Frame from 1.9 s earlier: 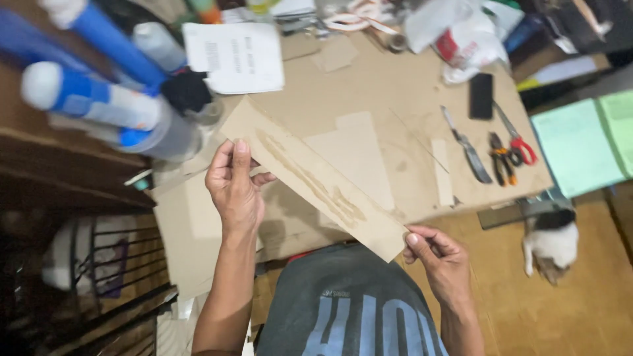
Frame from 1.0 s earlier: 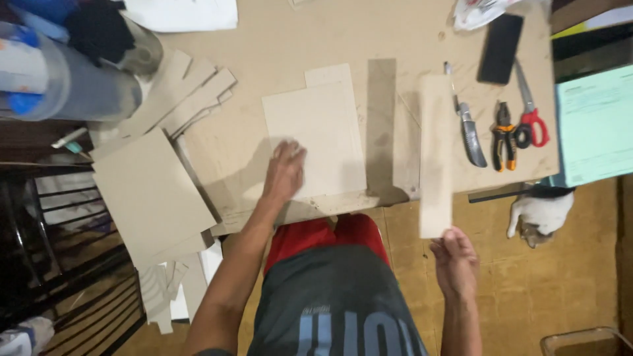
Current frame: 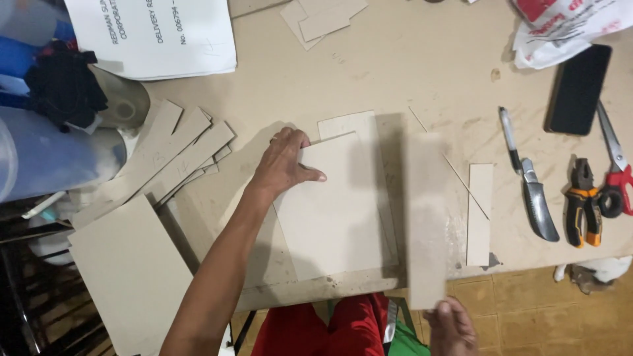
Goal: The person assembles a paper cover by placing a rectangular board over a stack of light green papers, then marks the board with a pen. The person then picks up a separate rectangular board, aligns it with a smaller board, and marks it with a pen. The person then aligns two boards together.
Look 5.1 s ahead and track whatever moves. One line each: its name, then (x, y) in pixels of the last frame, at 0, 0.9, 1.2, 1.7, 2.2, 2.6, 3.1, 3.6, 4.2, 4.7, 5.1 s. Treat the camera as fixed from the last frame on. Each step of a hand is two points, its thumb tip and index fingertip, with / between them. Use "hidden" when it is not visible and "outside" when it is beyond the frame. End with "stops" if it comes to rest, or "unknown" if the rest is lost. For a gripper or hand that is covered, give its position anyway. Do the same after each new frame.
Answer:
long stained cardboard strip: (426, 220) (357, 203) (358, 202) (368, 201) (422, 153) (405, 133) stops
short cardboard strip: (480, 215) (480, 215) (480, 215) (480, 215) (480, 215) (480, 215) (449, 188) (316, 164) (316, 162) (320, 162) (322, 193)
rectangular cardboard sheet: (324, 206) (319, 210) (328, 208) (328, 208) (328, 208) (328, 208) (328, 208) (328, 208) (330, 208) (330, 208) (326, 243)
left hand: (323, 182)/(304, 151) (335, 169)/(332, 142) (336, 169)/(332, 141) (337, 166)/(329, 137) (337, 165)/(328, 142) (335, 167)/(327, 142) (305, 182)/(294, 162) (297, 172)/(264, 171) (285, 172)/(264, 174) (278, 184)/(258, 170) (250, 227)/(221, 205)
right hand: (445, 309)/(443, 302) (388, 276)/(387, 271) (388, 275)/(387, 270) (404, 277)/(400, 272) (457, 230)/(455, 222) (476, 240)/(511, 225) (473, 207)/(471, 190) (342, 155)/(349, 133) (360, 155)/(369, 136) (366, 159)/(371, 145) (391, 183)/(404, 165)

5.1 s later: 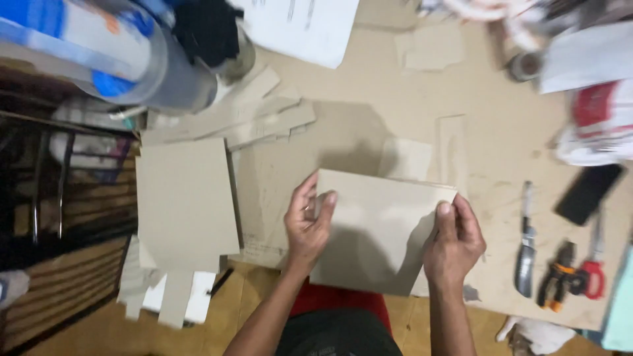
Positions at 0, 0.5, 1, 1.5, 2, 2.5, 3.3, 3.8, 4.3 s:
short cardboard strip: (387, 195) (338, 263) (338, 270) (350, 298) (357, 310) (342, 288) (329, 280) (346, 221) (349, 201)
rectangular cardboard sheet: (378, 233) (322, 338) (304, 355) outside outside outside outside (334, 271) (341, 237)
left hand: (330, 200)/(311, 175) (253, 284)/(227, 242) (232, 301)/(206, 260) (225, 328)/(194, 293) (225, 347)/(202, 302) (226, 311)/(205, 261) (236, 291)/(212, 242) (289, 223)/(271, 196) (317, 199)/(306, 192)
right hand: (445, 207)/(457, 197) (448, 303)/(465, 281) (459, 310)/(474, 299) (475, 338)/(489, 318) (481, 351)/(498, 327) (471, 337)/(485, 329) (447, 336)/(463, 315) (419, 245)/(425, 238) (389, 211)/(392, 209)

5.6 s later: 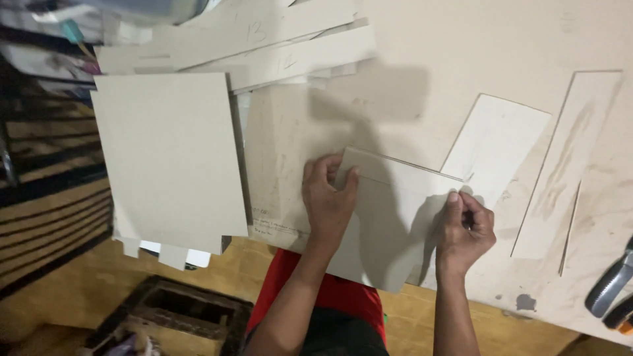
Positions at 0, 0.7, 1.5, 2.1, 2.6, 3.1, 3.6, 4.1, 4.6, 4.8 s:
gray pen with black grip: outside outside outside outside outside outside (505, 223) stops
left hand: (356, 172)/(341, 161) (355, 175)/(330, 164) (355, 172)/(338, 168) (399, 183)/(405, 175) (441, 219)/(449, 194) (423, 215)/(441, 193) (426, 213)/(455, 190) stops
right hand: (454, 196)/(462, 193) (456, 193)/(462, 194) (456, 194)/(461, 194) (454, 195)/(459, 194) (558, 241)/(559, 237) (605, 217)/(604, 223) (483, 198)/(483, 195) (480, 193)/(478, 194) stops

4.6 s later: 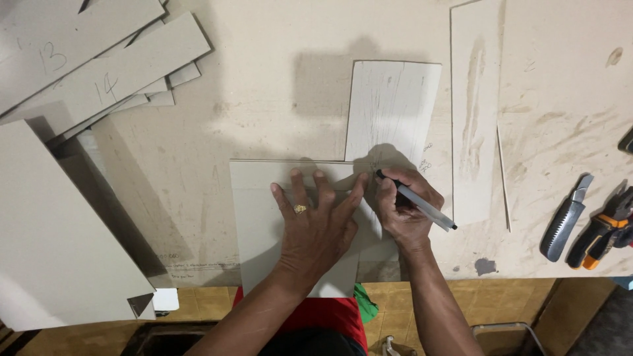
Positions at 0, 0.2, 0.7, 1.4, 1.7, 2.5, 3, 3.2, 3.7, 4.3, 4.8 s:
short cardboard strip: (302, 175) (302, 175) (302, 174) (302, 175) (301, 174) (301, 174) (300, 176) (300, 174) (301, 175) (305, 180) (339, 246)
gray pen with black grip: (417, 200) (418, 200) (418, 199) (418, 199) (418, 200) (423, 200) (417, 200) (418, 197) (436, 199) (393, 219) (421, 293)
left hand: (342, 215)/(362, 177) (342, 216)/(362, 177) (342, 215)/(362, 177) (342, 214)/(362, 177) (343, 214)/(362, 177) (343, 214)/(365, 179) (342, 214)/(364, 179) (342, 215)/(363, 179) (342, 216)/(355, 180) (271, 212)/(247, 178) (238, 278)/(228, 254)
right hand: (387, 176)/(386, 176) (387, 176)/(386, 175) (389, 177)/(388, 176) (386, 176)/(386, 177) (386, 176)/(386, 177) (394, 176)/(391, 177) (386, 175)/(385, 176) (393, 174)/(390, 170) (420, 174)/(418, 162) (382, 195)/(385, 182) (397, 266)/(417, 262)

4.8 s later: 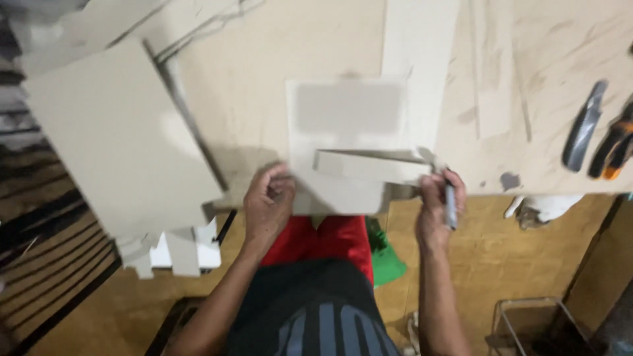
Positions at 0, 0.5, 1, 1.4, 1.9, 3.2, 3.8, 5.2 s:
short cardboard strip: (374, 167) (343, 209) (337, 208) (333, 196) (332, 196) (328, 195) (338, 194) (337, 193)
gray pen with black grip: (450, 200) (411, 233) (398, 238) (397, 224) (395, 224) (390, 225) (397, 219) (425, 200)
left hand: (292, 183)/(283, 165) (295, 214)/(285, 206) (289, 215)/(288, 208) (285, 202)/(282, 195) (288, 203)/(280, 199) (284, 202)/(280, 198) (302, 204)/(313, 194) (348, 210)/(378, 191)
right hand: (427, 178)/(445, 173) (393, 212)/(409, 207) (382, 212)/(398, 207) (381, 201)/(397, 195) (381, 197)/(395, 191) (377, 201)/(390, 195) (383, 196)/(397, 188) (397, 187)/(395, 182)

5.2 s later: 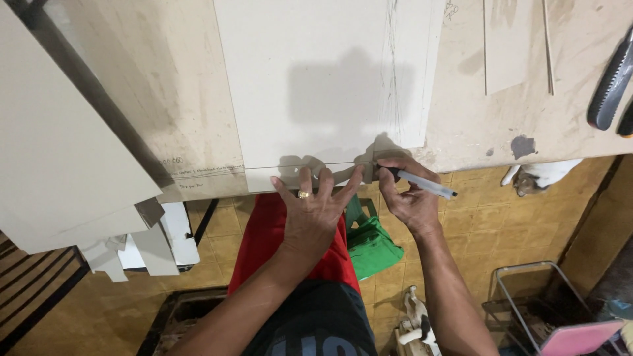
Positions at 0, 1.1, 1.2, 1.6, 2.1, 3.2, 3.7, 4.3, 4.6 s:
short cardboard strip: (309, 178) (309, 177) (309, 177) (308, 177) (309, 177) (298, 232) (296, 164) outside outside
gray pen with black grip: (417, 181) (414, 180) (414, 179) (414, 179) (413, 181) (416, 251) (485, 144) outside outside
left hand: (325, 198)/(359, 172) (323, 195)/(358, 171) (323, 195)/(358, 171) (324, 197)/(359, 171) (321, 199)/(359, 172) (308, 242)/(324, 221) (300, 183)/(320, 147) outside (475, 19)/outside
right hand: (381, 166)/(378, 160) (379, 167)/(376, 160) (379, 167)/(376, 160) (379, 165)/(376, 159) (379, 167)/(376, 161) (400, 238)/(400, 226) (479, 154)/(486, 136) (603, 79)/(618, 61) (537, 104)/(539, 96)

